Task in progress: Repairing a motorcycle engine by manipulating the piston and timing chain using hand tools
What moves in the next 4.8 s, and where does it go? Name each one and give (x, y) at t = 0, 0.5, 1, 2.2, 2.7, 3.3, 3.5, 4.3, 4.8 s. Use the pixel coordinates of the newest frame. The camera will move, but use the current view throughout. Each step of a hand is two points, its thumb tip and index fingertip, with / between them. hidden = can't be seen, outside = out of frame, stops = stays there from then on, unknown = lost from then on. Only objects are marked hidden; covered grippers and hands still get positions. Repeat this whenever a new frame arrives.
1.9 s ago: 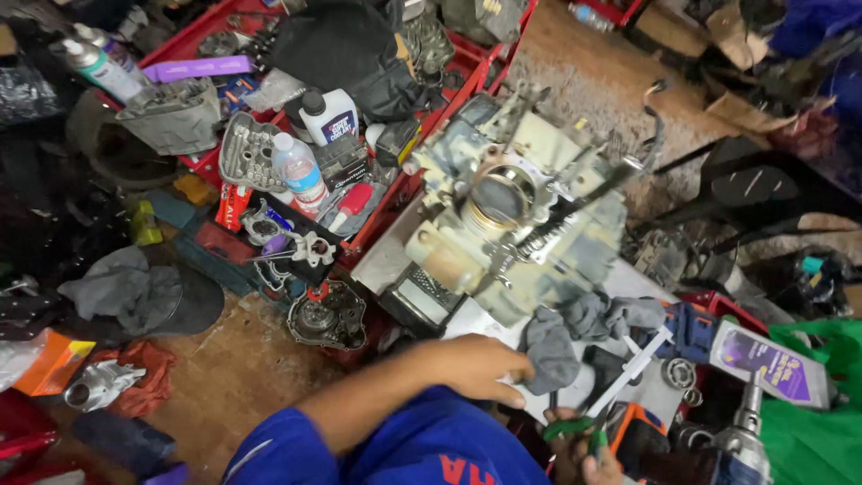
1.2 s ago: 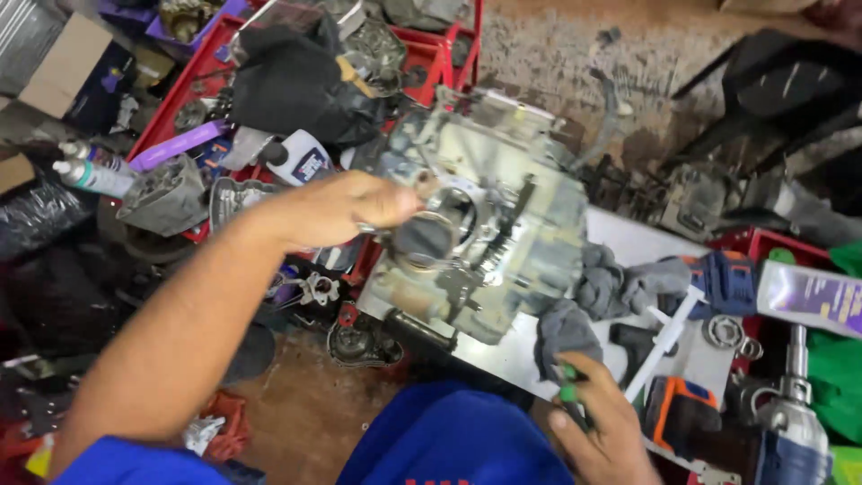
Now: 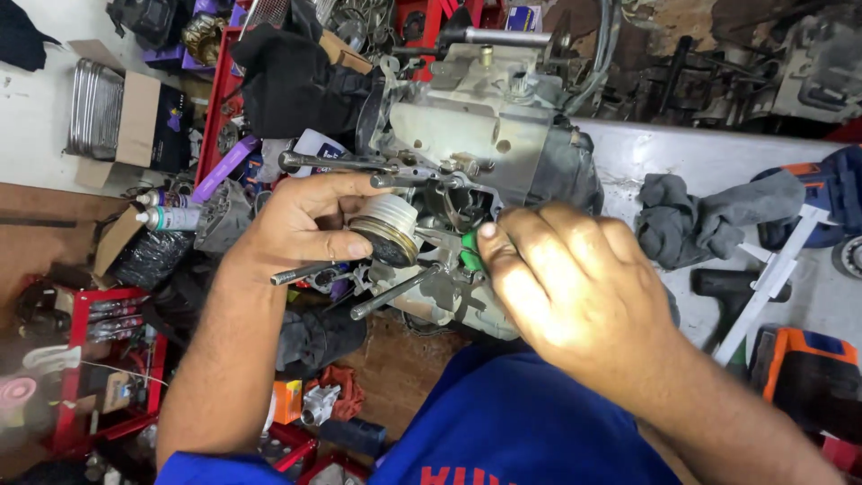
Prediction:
left hand: (364, 250)/(381, 186) (365, 256)/(386, 193) (365, 259)/(390, 196) (359, 254)/(381, 190) (362, 261)/(388, 198) (361, 268)/(384, 205) (360, 266)/(383, 204) (364, 256)/(385, 195) (369, 244)/(385, 186)
right hand: (495, 251)/(498, 241) (476, 222)/(506, 279) (505, 203)/(490, 229) (474, 204)/(507, 223) (506, 194)/(490, 197) (527, 223)/(444, 206) (506, 250)/(490, 234) (478, 286)/(486, 270) (482, 265)/(507, 264)

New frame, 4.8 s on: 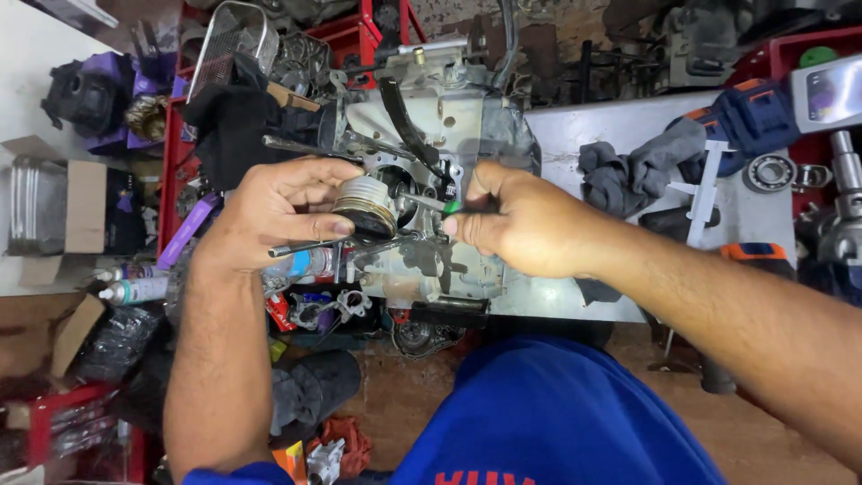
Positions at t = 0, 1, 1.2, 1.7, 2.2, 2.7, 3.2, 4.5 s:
green-handled needle-nose pliers: (446, 206) (597, 318) (592, 331) (571, 338) (587, 367) (630, 391) (597, 393) (620, 306)
metal piston with dark crown: (365, 207) (360, 226) stops
small gray rag: (597, 290) (597, 290) (597, 290) (597, 290) (597, 290) (597, 290) (597, 290) (596, 272)
left hand: (348, 231)/(352, 177) (330, 209)/(348, 185) (284, 218)/(274, 188) (422, 337)/(418, 331) (554, 350)/(550, 346) (484, 324)/(485, 322) (432, 260)/(429, 262) (586, 280)/(591, 262)
right hand: (453, 223)/(476, 220) (581, 333)/(617, 320) (578, 343)/(611, 336) (557, 348)/(589, 343) (578, 384)/(606, 369) (623, 418)/(641, 378) (577, 410)/(609, 385) (603, 323)/(619, 294)

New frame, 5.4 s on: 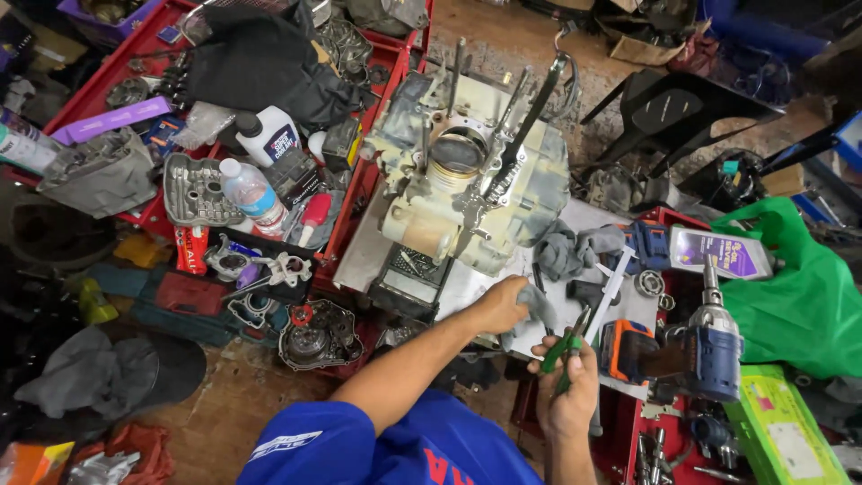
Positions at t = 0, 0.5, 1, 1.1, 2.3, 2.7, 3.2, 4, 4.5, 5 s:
green-handled needle-nose pliers: (567, 348) (574, 349) (509, 297) (460, 275) (404, 120) hidden hidden (395, 114) (397, 116) (390, 115)
metal piston with dark crown: (455, 158) (455, 158) (455, 158) (455, 158) (461, 126) (464, 131) (454, 127) (452, 121) (461, 116) (459, 122)
small gray rag: (535, 306) (514, 279) (504, 275) stops
left hand: (524, 306)/(527, 299) (537, 316)/(534, 268) (489, 306)/(514, 286) (444, 298)/(480, 296) (397, 113)/(403, 85) (394, 96)/(378, 114) (401, 113)/(393, 108) (377, 121)/(403, 74) (400, 125)/(403, 85) (391, 119)/(396, 82)
right hand: (575, 358)/(570, 340) (581, 357)/(582, 341) (494, 326)/(530, 290) (458, 297)/(479, 267) (461, 169)/(525, 127) (465, 171)/(530, 124) (456, 171)/(498, 148) (439, 162)/(485, 120) (481, 168)/(488, 122) (479, 147)/(479, 126)

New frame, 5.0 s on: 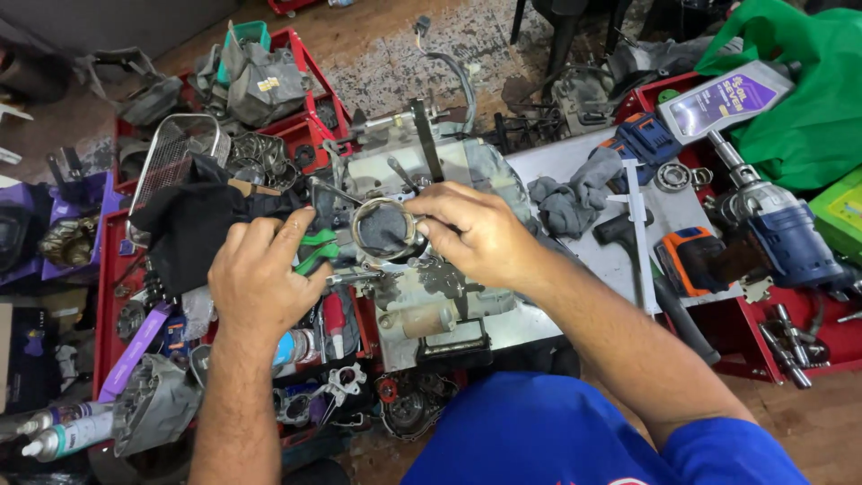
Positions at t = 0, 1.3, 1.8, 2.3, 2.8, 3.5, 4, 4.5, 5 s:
green-handled needle-nose pliers: (323, 248) (289, 236) (357, 376) (547, 308) (526, 287) hidden hidden hidden hidden
metal piston with dark crown: (384, 229) (408, 187) (627, 277) (597, 276) (563, 276) hidden hidden hidden hidden
steel connecting rod: (400, 247) (400, 247) (400, 247) (400, 247) (400, 247) (400, 247) (400, 247) (359, 244) (429, 250)
left hand: (328, 246)/(307, 217) (292, 232)/(253, 183) (374, 373)/(349, 354) (553, 321)/(535, 285) (531, 320)/(517, 289) (366, 337)/(348, 327) (314, 319)/(301, 302) (294, 295)/(288, 263) (318, 293)/(305, 261)
right hand: (422, 224)/(408, 206) (474, 176)/(466, 157) (669, 273)/(667, 260) (636, 280)/(630, 270) (593, 281)/(589, 275) (543, 284)/(547, 267) (416, 297)/(455, 310) (349, 246)/(350, 224) (445, 231)/(432, 213)

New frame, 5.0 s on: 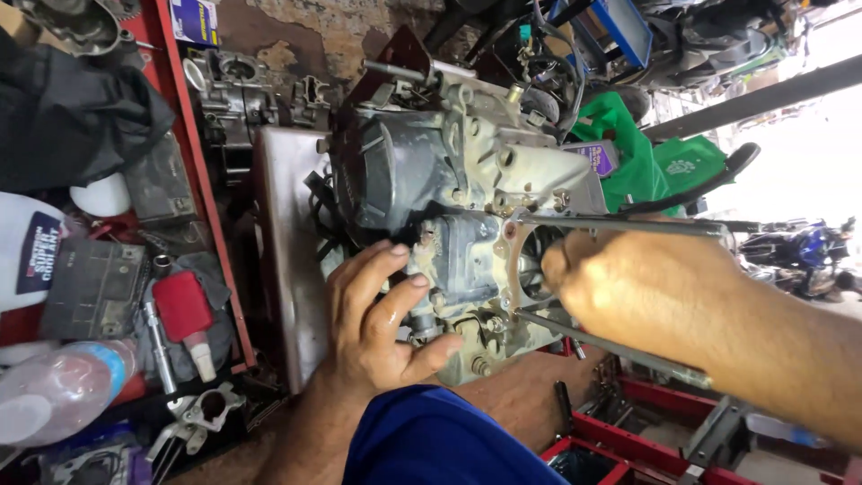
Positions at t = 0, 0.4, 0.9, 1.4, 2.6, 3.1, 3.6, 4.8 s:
left hand: (459, 343)/(418, 282) (466, 325)/(421, 283) (467, 318)/(420, 291) (460, 319)/(418, 291) (464, 318)/(420, 290) (469, 321)/(425, 288) (470, 320)/(425, 286) (468, 311)/(422, 282)
right hand: (619, 278)/(584, 247) (626, 286)/(578, 267) (589, 269)/(577, 260) (603, 276)/(580, 272) (618, 299)/(574, 270) (638, 254)/(566, 242) (638, 232)/(558, 218) (591, 309)/(574, 269)

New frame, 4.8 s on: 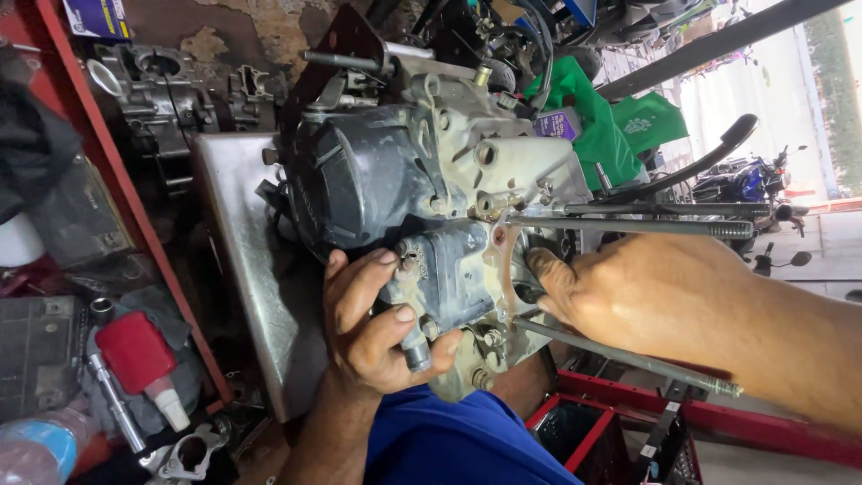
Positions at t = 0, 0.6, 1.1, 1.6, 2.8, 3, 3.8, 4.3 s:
steel connecting rod: (528, 291) (550, 288) (566, 281) (570, 268) (578, 260) (591, 252) (572, 258) (619, 263)
left hand: (454, 337)/(400, 317) (449, 337)/(397, 312) (510, 387)/(480, 386) (567, 316)/(555, 284) (584, 295)/(567, 298) (600, 289)/(576, 284) (574, 296)/(561, 281) (623, 304)/(611, 284)
right hand: (580, 307)/(558, 265) (600, 330)/(552, 270) (622, 290)/(620, 250) (594, 282)/(607, 239) (594, 273)/(583, 216) (597, 274)/(592, 218) (606, 270)/(601, 215) (598, 269)/(597, 214)

